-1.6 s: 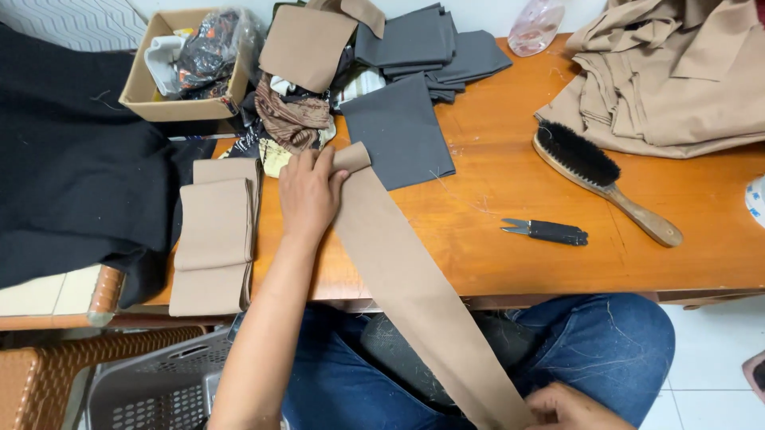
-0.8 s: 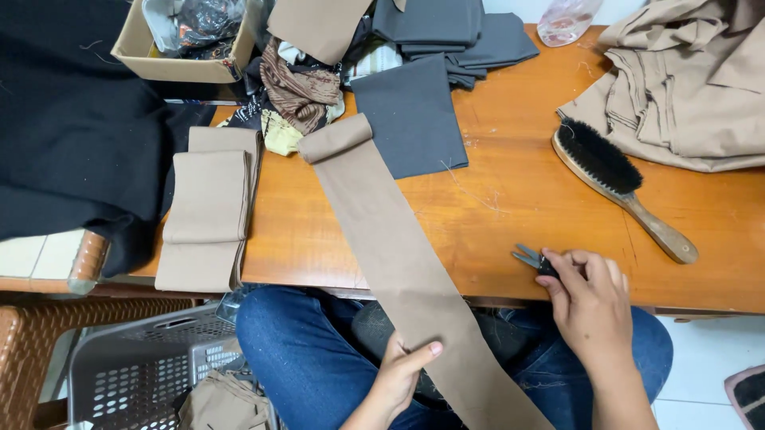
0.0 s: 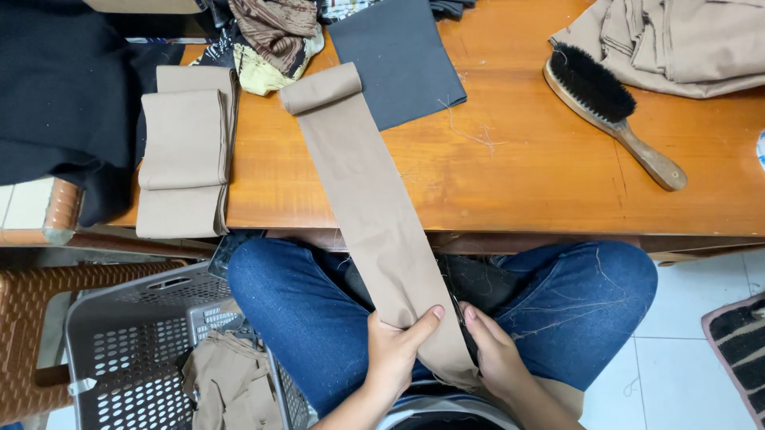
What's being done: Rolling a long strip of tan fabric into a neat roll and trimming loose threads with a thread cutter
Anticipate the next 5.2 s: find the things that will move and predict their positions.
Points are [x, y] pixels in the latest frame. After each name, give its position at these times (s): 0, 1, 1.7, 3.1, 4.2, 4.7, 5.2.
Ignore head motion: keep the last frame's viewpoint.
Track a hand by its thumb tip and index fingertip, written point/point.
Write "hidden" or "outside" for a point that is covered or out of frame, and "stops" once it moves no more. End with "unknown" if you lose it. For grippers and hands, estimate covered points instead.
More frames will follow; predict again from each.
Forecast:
black thread cutter: [464, 325] [471, 288] [449, 311] [443, 296] hidden hidden hidden
right hand: [469, 313]/[457, 304] [470, 261]/[450, 274] [451, 300]/[423, 305] [447, 289]/[427, 295] [444, 277]/[421, 285] [444, 276]/[415, 284] [444, 280]/[422, 288]

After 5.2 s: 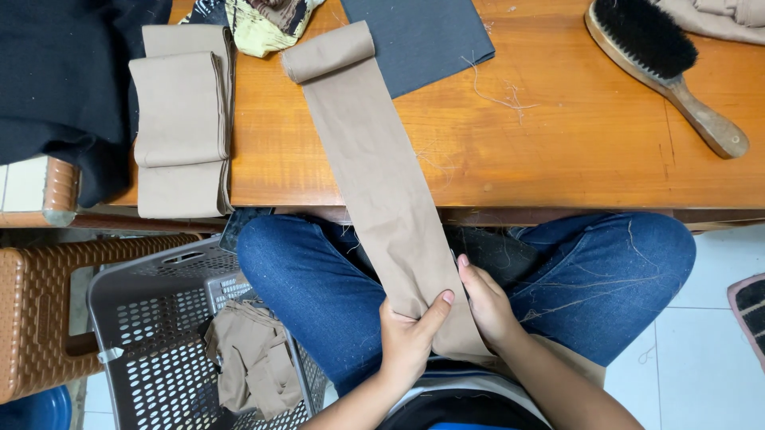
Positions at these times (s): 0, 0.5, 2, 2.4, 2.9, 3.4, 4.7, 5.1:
long tan fabric strip with rolled end: [384, 197] [384, 197] [389, 203] [388, 203] [388, 204] [389, 203] [411, 241] [408, 241]
black thread cutter: hidden hidden [459, 260] [454, 257] [458, 259] hidden [480, 290] [491, 246]
left hand: [448, 294]/[437, 272] [448, 295]/[437, 270] [455, 305]/[442, 278] [453, 306]/[442, 279] [454, 307]/[445, 282] [455, 307]/[443, 282] [434, 281]/[432, 260] [431, 281]/[426, 263]
right hand: [461, 259]/[437, 267] [460, 258]/[430, 264] [460, 239]/[433, 251] [457, 234]/[425, 245] [459, 235]/[432, 249] [457, 236]/[426, 249] [479, 266]/[442, 261] [469, 241]/[469, 243]

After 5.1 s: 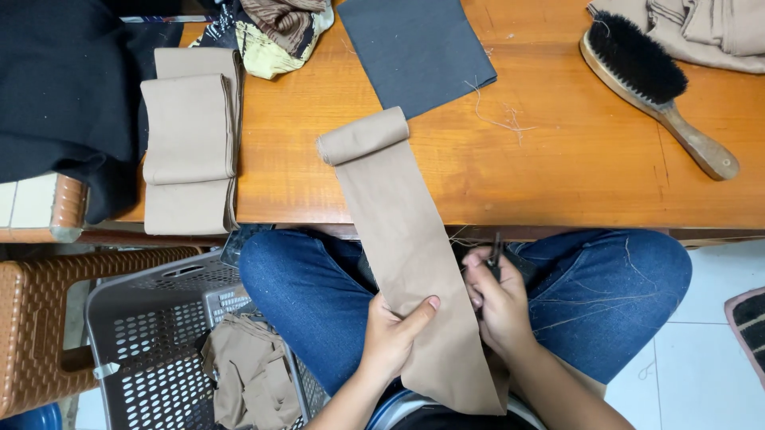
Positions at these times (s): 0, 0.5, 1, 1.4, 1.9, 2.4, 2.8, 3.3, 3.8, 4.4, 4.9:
black thread cutter: [494, 265] [525, 293] hidden hidden hidden hidden hidden hidden hidden [458, 263] [455, 262]
right hand: [472, 261]/[472, 263] [537, 269]/[514, 279] [465, 264]/[437, 265] [463, 256]/[435, 264] [461, 253]/[432, 257] [462, 254]/[435, 258] [461, 253]/[431, 255] [458, 252]/[429, 252] [458, 247]/[430, 251] stops

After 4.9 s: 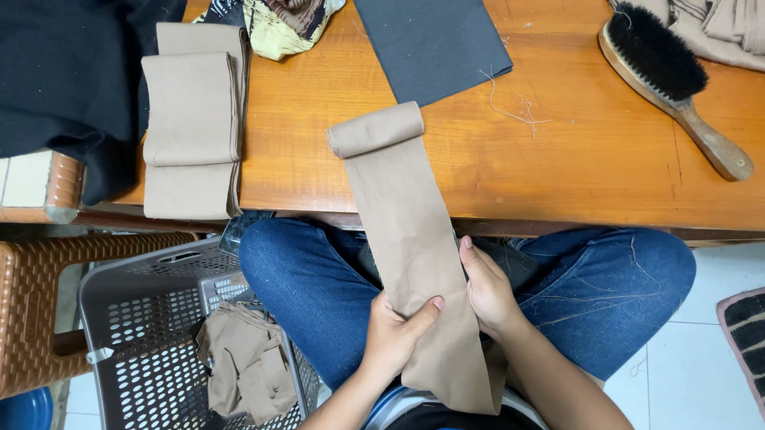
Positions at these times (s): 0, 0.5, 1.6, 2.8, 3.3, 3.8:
long tan fabric strip with rolled end: [416, 258] [417, 259] [416, 259] [436, 284] [460, 290] [450, 279]
black thread cutter: [461, 257] [463, 257] hidden [508, 340] [527, 341] [541, 333]
left hand: [439, 301]/[435, 281] [440, 302]/[435, 282] [439, 303]/[434, 281] [386, 196]/[371, 140] [424, 231]/[420, 201] [395, 164]/[401, 136]
right hand: [466, 239]/[433, 242] [466, 236]/[435, 240] [463, 232]/[429, 234] [477, 350]/[507, 346] [491, 348]/[522, 350] [505, 336]/[535, 340]

